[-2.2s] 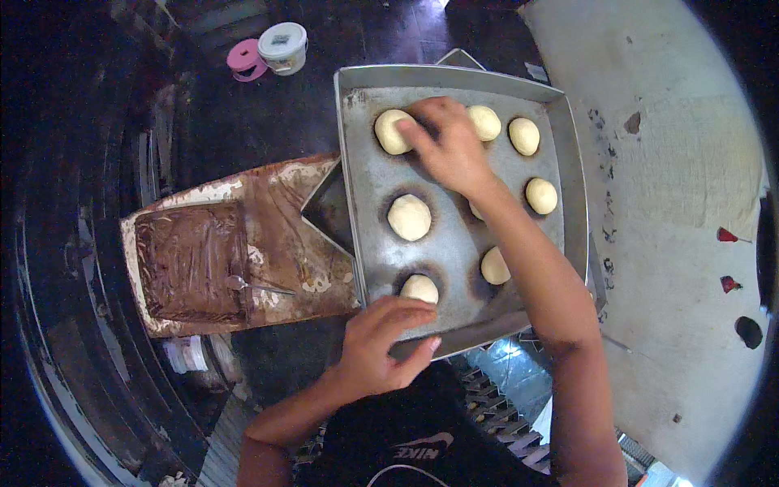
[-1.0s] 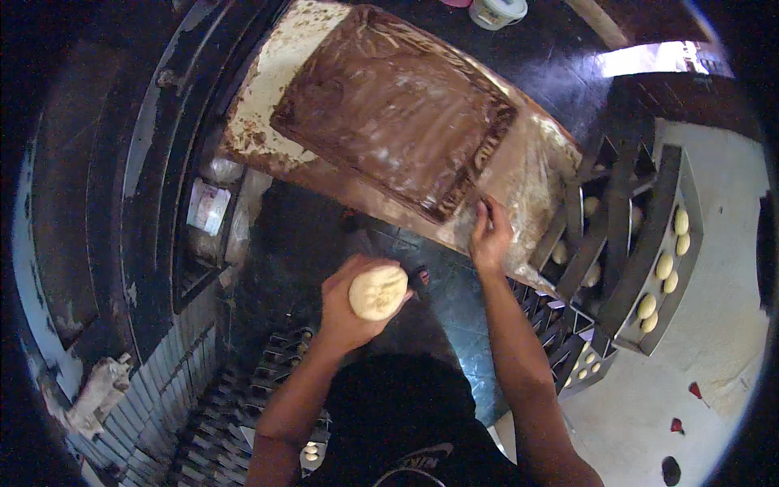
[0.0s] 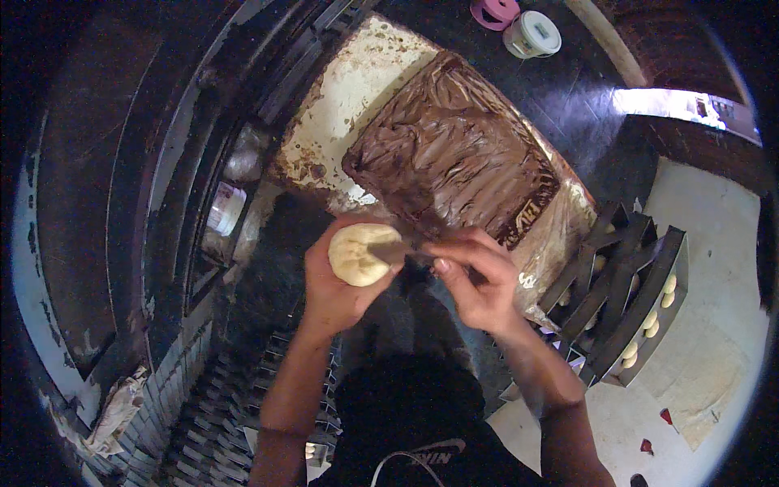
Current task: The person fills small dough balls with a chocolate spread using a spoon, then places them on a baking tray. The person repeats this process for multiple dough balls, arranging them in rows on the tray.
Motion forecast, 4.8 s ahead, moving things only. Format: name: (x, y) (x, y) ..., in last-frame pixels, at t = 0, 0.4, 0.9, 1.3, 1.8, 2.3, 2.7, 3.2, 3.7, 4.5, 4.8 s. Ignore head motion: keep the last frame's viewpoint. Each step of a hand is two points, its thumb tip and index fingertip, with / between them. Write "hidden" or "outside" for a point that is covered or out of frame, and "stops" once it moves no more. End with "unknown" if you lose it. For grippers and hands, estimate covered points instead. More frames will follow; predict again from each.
metal spoon: (408, 252) (514, 263) stops
pale dough ball: (364, 253) (413, 295) (569, 392) (570, 453) outside outside (578, 467) (603, 440) (665, 305) (662, 263) (662, 263)
pale dough ball: (671, 286) (671, 286) (671, 286) (671, 286) (671, 286) (671, 286) (671, 286) (671, 286) (671, 286) (671, 283) (654, 338)
left hand: (397, 267)/(383, 227) (445, 310)/(431, 268) (568, 393)/(589, 379) (574, 442)/(596, 437) outside outside (567, 469)/(574, 474) (607, 442)/(628, 409) (636, 340)/(649, 323) (634, 346)/(643, 333) (656, 359)/(661, 346)
right hand: (439, 260)/(430, 247) (516, 266)/(519, 264) (551, 418)/(570, 415) (571, 456)/(581, 456) outside/(548, 475) outside (589, 466)/(591, 463) (614, 436)/(614, 432) (670, 297)/(668, 289) (680, 275)/(680, 266) (658, 341)/(670, 328)

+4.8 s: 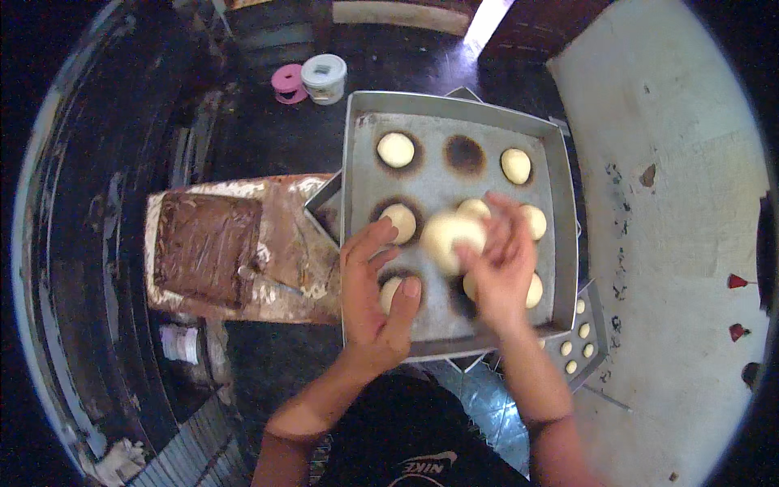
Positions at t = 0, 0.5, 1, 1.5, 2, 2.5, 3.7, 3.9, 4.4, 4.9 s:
metal spoon: (280, 281) (280, 281) (285, 266) (217, 286) (159, 321) (260, 280) (271, 278) stops
pale dough ball: (453, 241) (339, 424) (253, 376) (185, 348) (155, 325) (178, 353) outside outside outside (534, 481)
left hand: (421, 275)/(406, 248) (367, 433)/(347, 394) (256, 380)/(241, 361) (192, 344)/(172, 329) (156, 324)/(146, 306) (190, 356)/(169, 335) outside outside outside outside/(588, 443)
right hand: (456, 240)/(493, 201) (337, 433)/(343, 424) (290, 275)/(290, 263) (221, 287)/(214, 281) (154, 312)/(148, 309) (246, 309)/(249, 305) outside outside outside (562, 474)/(549, 473)

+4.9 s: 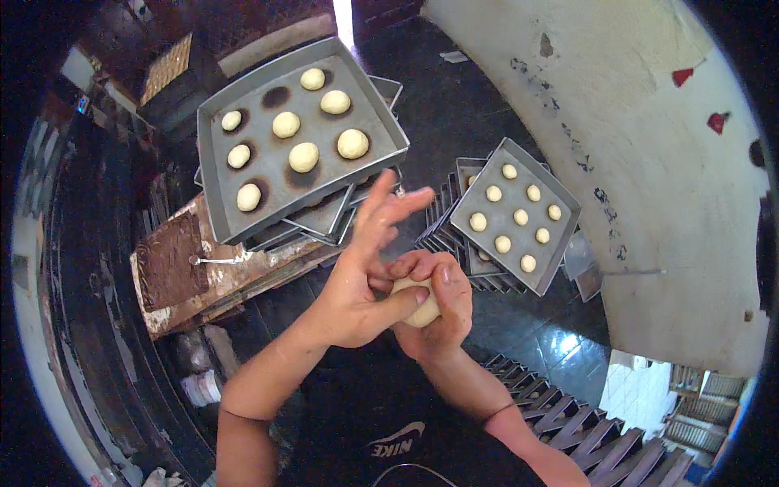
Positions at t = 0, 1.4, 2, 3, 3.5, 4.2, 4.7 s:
metal spoon: (217, 261) (217, 261) (217, 261) (218, 258) (189, 289) (143, 315) (214, 264)
pale dough ball: (416, 301) (274, 95) stops
pale dough ball: (313, 79) (313, 79) (288, 120) (186, 344) (177, 343) (151, 327) (170, 331)
left hand: (435, 301)/(412, 192) (237, 157)/(235, 139) (234, 144)/(234, 139) (190, 333)/(179, 329) (181, 339)/(169, 328) (150, 318)/(145, 314) (164, 319)/(151, 308)
right hand: (448, 272)/(418, 274) (263, 101)/(259, 92) (280, 117)/(297, 93) (225, 264)/(221, 256) (198, 289)/(193, 284) (149, 311)/(145, 309) (180, 309)/(181, 304)

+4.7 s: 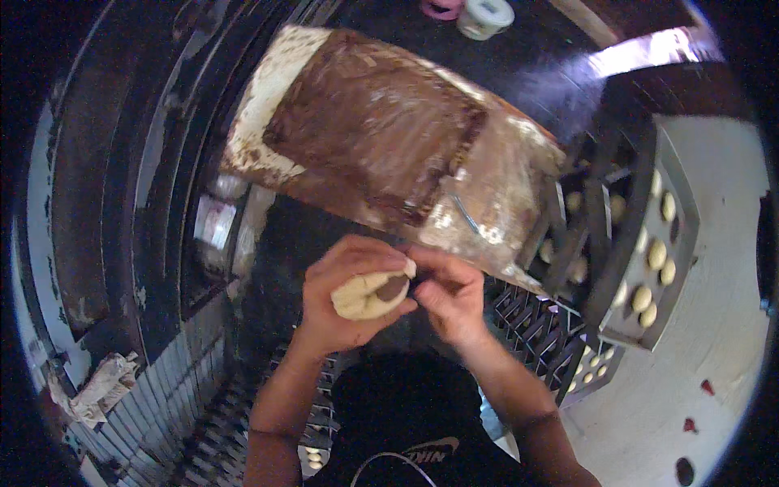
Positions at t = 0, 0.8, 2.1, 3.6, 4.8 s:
pale dough ball: (370, 292) (584, 453) (583, 477) hidden (678, 224)
pale dough ball: (670, 270) (670, 270) (670, 270) (670, 270) (445, 304)
left hand: (408, 297)/(404, 262) (595, 440)/(625, 431) (580, 486)/(611, 477) (642, 270)/(654, 253) (476, 326)/(474, 296)
right hand: (422, 274)/(421, 259) (582, 450)/(598, 453) (601, 472)/(601, 468) (682, 209)/(689, 212) (478, 251)/(489, 236)

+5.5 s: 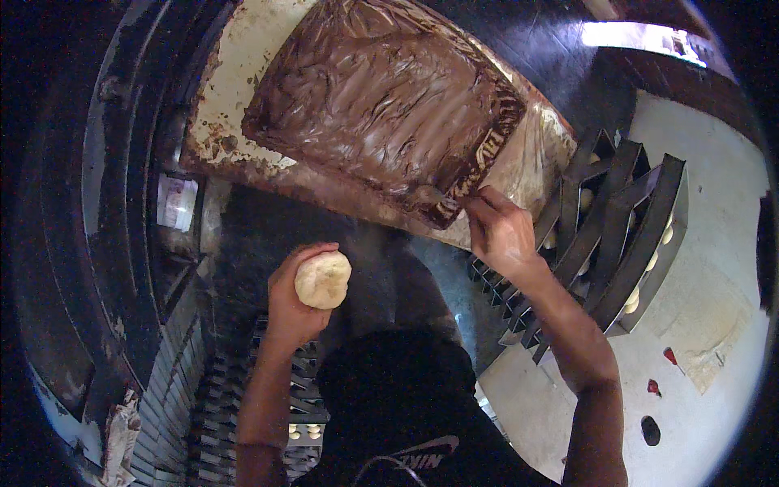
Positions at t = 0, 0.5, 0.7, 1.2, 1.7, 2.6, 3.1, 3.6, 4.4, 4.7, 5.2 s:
metal spoon: (448, 200) (407, 195) (383, 231) (489, 212) (491, 213) (491, 213) (491, 213) (491, 213) hidden hidden hidden
pale dough ball: (323, 279) (317, 288) (321, 258) (343, 270) (544, 357) (522, 461) (555, 470) (571, 433) (646, 300) (648, 289) (651, 268)
left hand: (339, 289)/(331, 250) (351, 294)/(327, 260) (359, 266)/(332, 228) (396, 293)/(367, 245) (572, 366)/(600, 348) (549, 480)/(544, 467) outside/(580, 478) (575, 444)/(600, 426) (642, 285)/(660, 269) (638, 285)/(648, 266) (645, 301)/(653, 284)
right hand: (473, 220)/(461, 205) (428, 204)/(421, 195) (410, 246)/(405, 235) (489, 211)/(493, 206) (552, 386)/(575, 380) (543, 469)/(562, 436) (565, 483)/(578, 474) (581, 434)/(585, 431) (659, 298)/(657, 290) (661, 270)/(665, 248) (644, 299)/(644, 293)

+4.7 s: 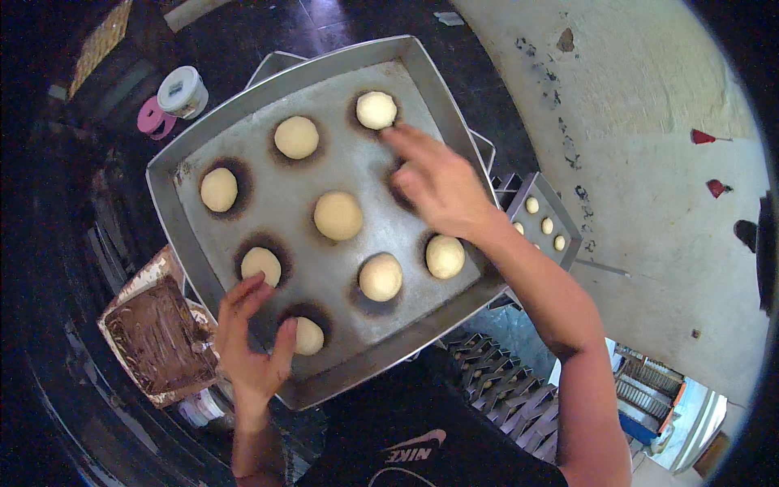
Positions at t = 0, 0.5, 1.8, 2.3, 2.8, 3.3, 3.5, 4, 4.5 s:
metal spoon: hidden hidden (222, 342) (204, 362) (185, 404) (220, 352) stops
pale dough ball: (452, 210) (418, 182) stops
pale dough ball: (444, 257) (444, 257) (232, 416) (220, 417) (192, 406) (238, 422) (269, 426) (321, 457) (355, 485)
left hand: (287, 320)/(266, 290) (294, 342)/(271, 317) (220, 424)/(200, 415) (201, 422)/(183, 413) (170, 425)/(157, 413) (226, 446)/(201, 440) (270, 452)/(246, 440) outside outside
right hand: (399, 184)/(406, 126) (464, 229)/(470, 210) (230, 352)/(223, 346) (210, 364)/(202, 357) (188, 399)/(183, 401) (220, 443)/(211, 428) (274, 474)/(260, 477) outside outside

